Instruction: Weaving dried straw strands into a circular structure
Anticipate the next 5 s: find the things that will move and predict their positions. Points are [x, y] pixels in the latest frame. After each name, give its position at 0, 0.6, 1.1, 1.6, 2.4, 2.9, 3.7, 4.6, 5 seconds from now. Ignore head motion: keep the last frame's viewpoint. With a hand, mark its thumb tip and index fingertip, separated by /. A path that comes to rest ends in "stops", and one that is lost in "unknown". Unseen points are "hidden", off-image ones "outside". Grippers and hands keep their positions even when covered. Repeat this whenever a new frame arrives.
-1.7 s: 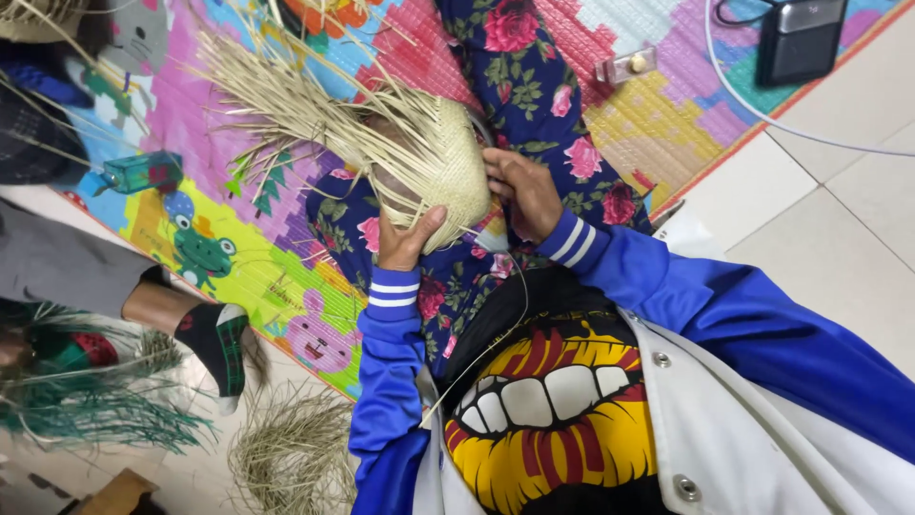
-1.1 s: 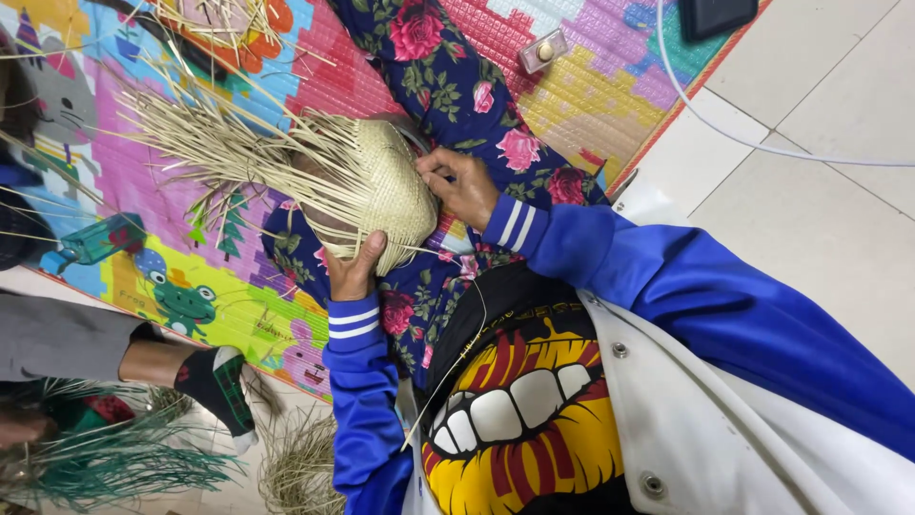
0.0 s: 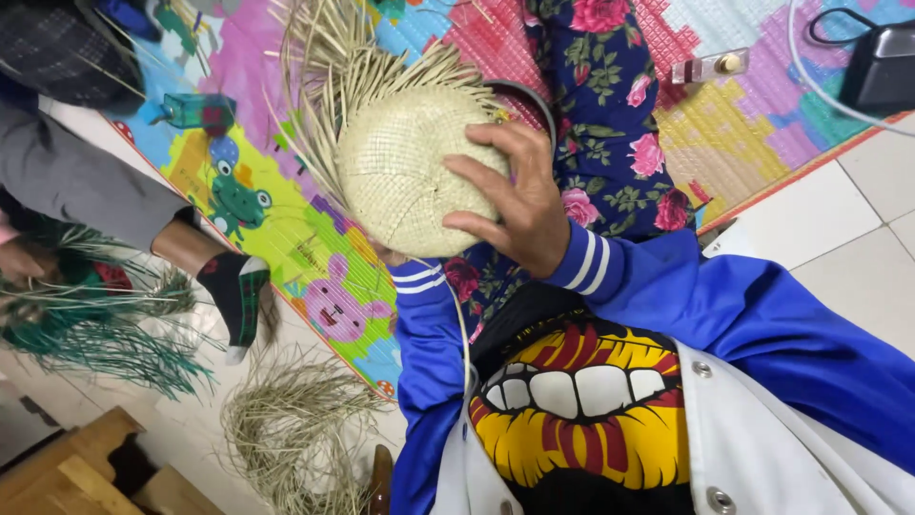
partly woven straw basket with long loose strands: [415, 160] [407, 160] [383, 73] [208, 9] [492, 154] [482, 157] [475, 155] [438, 170] [434, 154]
left hand: [347, 254]/[344, 220] [393, 233]/[378, 195] [387, 159]/[305, 104] [327, 69]/[272, 26] [525, 244]/[471, 188] [460, 244]/[424, 180] [459, 196]/[465, 178] [306, 266]/[305, 257] [388, 276]/[382, 262]
right hand: [438, 218]/[445, 161] [434, 216]/[424, 193] [399, 183]/[422, 4] [375, 103]/outside [513, 243]/[562, 138] [537, 218]/[557, 126] [525, 155]/[541, 107] [465, 275]/[441, 240] [473, 263]/[416, 236]

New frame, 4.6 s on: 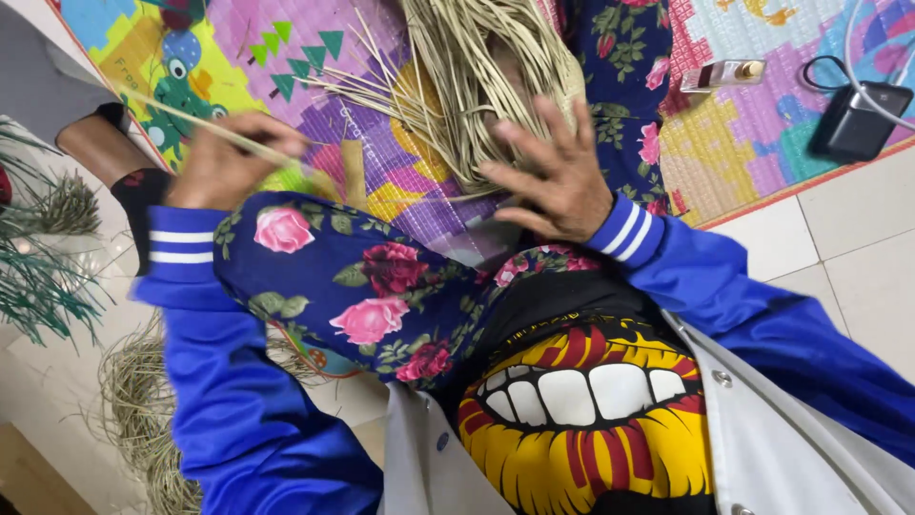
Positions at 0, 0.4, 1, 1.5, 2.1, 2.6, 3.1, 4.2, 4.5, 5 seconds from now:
partly woven straw basket with long loose strands: [500, 83] [491, 69] [517, 69] [515, 63] [511, 66] [514, 65] [509, 57] [531, 24] [539, 42] [521, 87]
left hand: [299, 151]/[299, 140] [381, 201]/[379, 183] [475, 203]/[461, 160] [461, 186]/[452, 170] [472, 193]/[465, 167] [457, 187]/[448, 175] [362, 172]/[379, 170] [361, 138]/[353, 137] [569, 402]/[577, 374] [625, 452]/[658, 491]
right hand: [487, 213]/[478, 164] [488, 207]/[439, 158] [520, 185]/[464, 149] [510, 185]/[457, 160] [508, 183]/[466, 161] [512, 185]/[452, 158] [489, 180]/[469, 155] [476, 152]/[476, 143] [554, 22]/outside [547, 173]/[587, 121]

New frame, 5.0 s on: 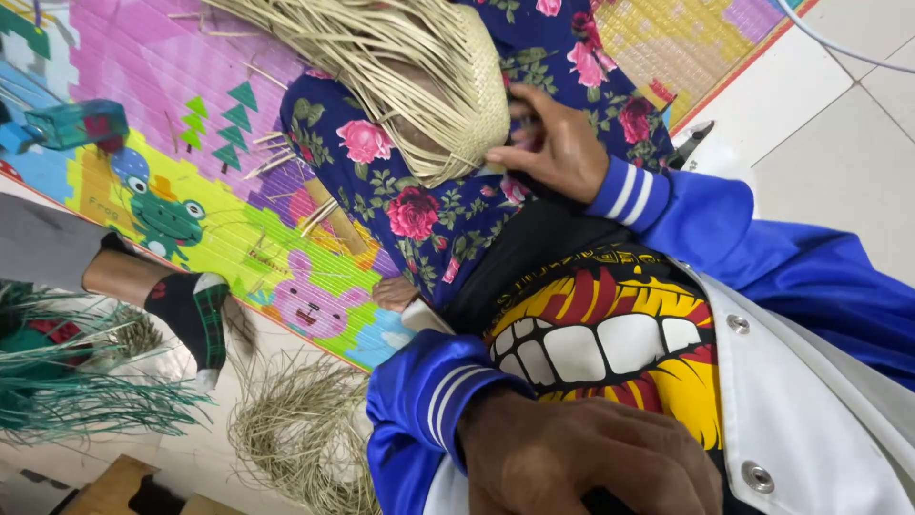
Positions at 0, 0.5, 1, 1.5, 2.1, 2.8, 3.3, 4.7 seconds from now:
partly woven straw basket with long loose strands: [426, 89] [426, 84] [411, 74] [395, 59] [432, 70] [437, 71] [440, 53] [447, 45]
left hand: outside outside [516, 342]/[509, 321] [377, 143]/[369, 136] [237, 169]/[182, 88] [420, 111]/[387, 74] [439, 112]/[399, 82] [461, 56]/[432, 86]
right hand: [494, 161]/[509, 83] [489, 129]/[488, 83] [434, 131]/[460, 30] [421, 128]/[435, 42] [509, 66]/[516, 18] [489, 142]/[497, 81] [467, 142]/[482, 58] [510, 97]/[490, 66]

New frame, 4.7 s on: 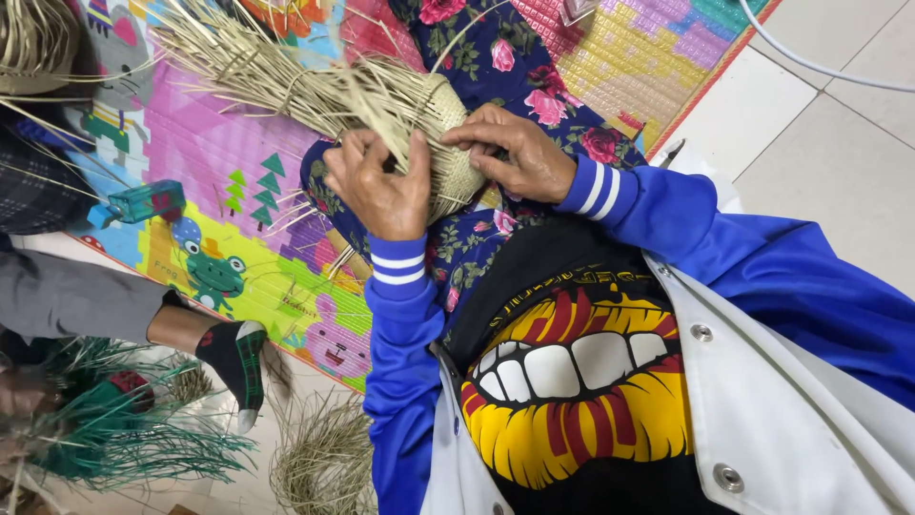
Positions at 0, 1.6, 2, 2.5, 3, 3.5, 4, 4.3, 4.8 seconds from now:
partly woven straw basket with long loose strands: [407, 126] [385, 134] [380, 141] [378, 133] [376, 143] [390, 138] stops
left hand: [422, 132]/[402, 158] [429, 188]/[368, 151] [415, 205]/[388, 160] [436, 149]/[431, 139] [520, 274]/[453, 205] [437, 192]/[378, 170] [443, 195]/[425, 179] [437, 196]/[436, 194] [439, 192]/[437, 189]
right hand: [471, 159]/[446, 138] [439, 155]/[421, 154] [436, 152]/[413, 126] [501, 165]/[421, 40] [446, 188]/[434, 183] [450, 206]/[437, 198] [433, 203]/[438, 188] [445, 204]/[439, 193] [454, 205]/[453, 198]

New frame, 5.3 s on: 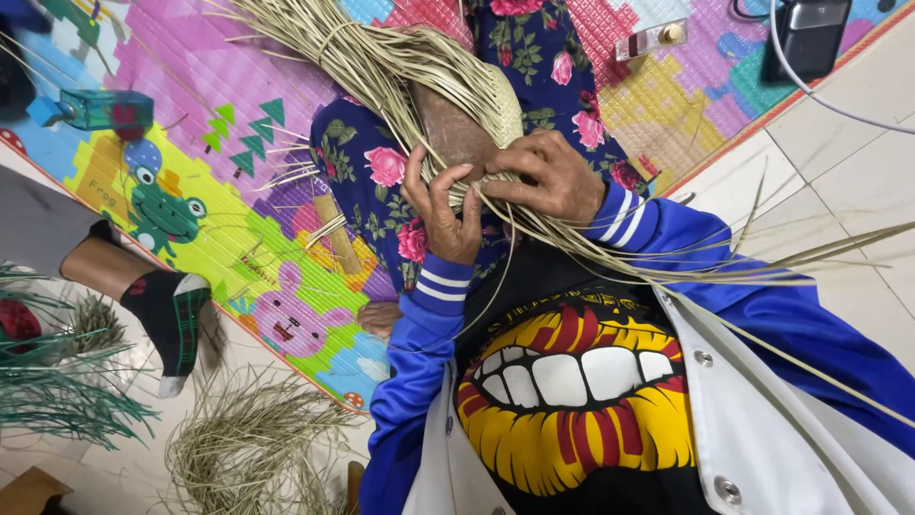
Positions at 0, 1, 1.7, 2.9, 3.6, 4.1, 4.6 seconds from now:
left hand: [476, 183]/[469, 167] [477, 184]/[470, 170] [475, 186]/[465, 166] [480, 176]/[468, 161] [483, 174]/[471, 158] [487, 170]/[488, 163] [492, 164]/[479, 160]
right hand: [499, 193]/[481, 183] [488, 179]/[484, 175] [484, 162]/[468, 154] [475, 159]/[477, 150] [479, 161]/[481, 148] [497, 181]/[496, 162] [507, 170]/[500, 162]

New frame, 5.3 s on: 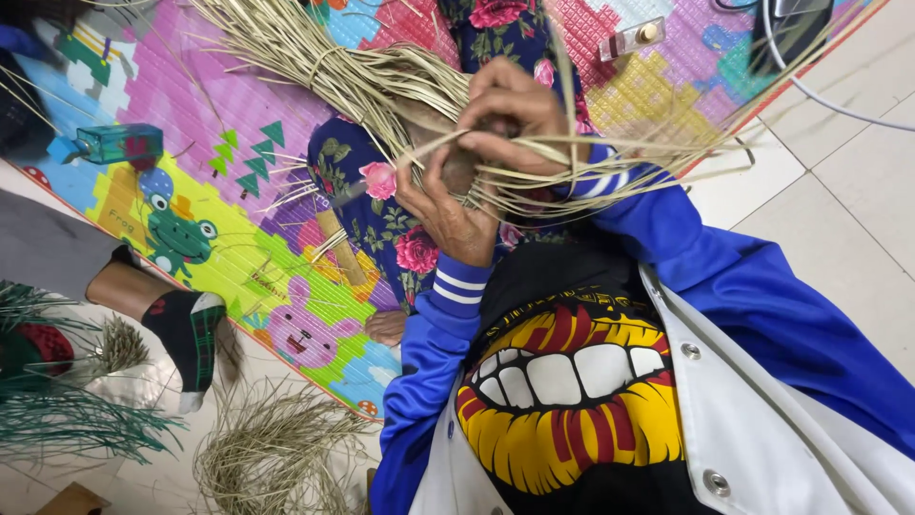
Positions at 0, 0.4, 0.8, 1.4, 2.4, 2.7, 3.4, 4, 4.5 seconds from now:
left hand: [496, 168]/[446, 151] [502, 173]/[482, 164] [484, 167]/[482, 167] [482, 163]/[472, 165] [481, 151]/[464, 139] [394, 97]/[385, 102] [491, 175]/[488, 157] [244, 73]/[228, 54] [466, 170]/[468, 178]
right hand: [464, 144]/[467, 131] [496, 185]/[473, 153] [506, 184]/[500, 169] [496, 185]/[497, 165] [509, 262]/[504, 244] [659, 238]/[649, 244] [709, 192]/[686, 193] [691, 206]/[746, 166] [500, 163]/[485, 155]

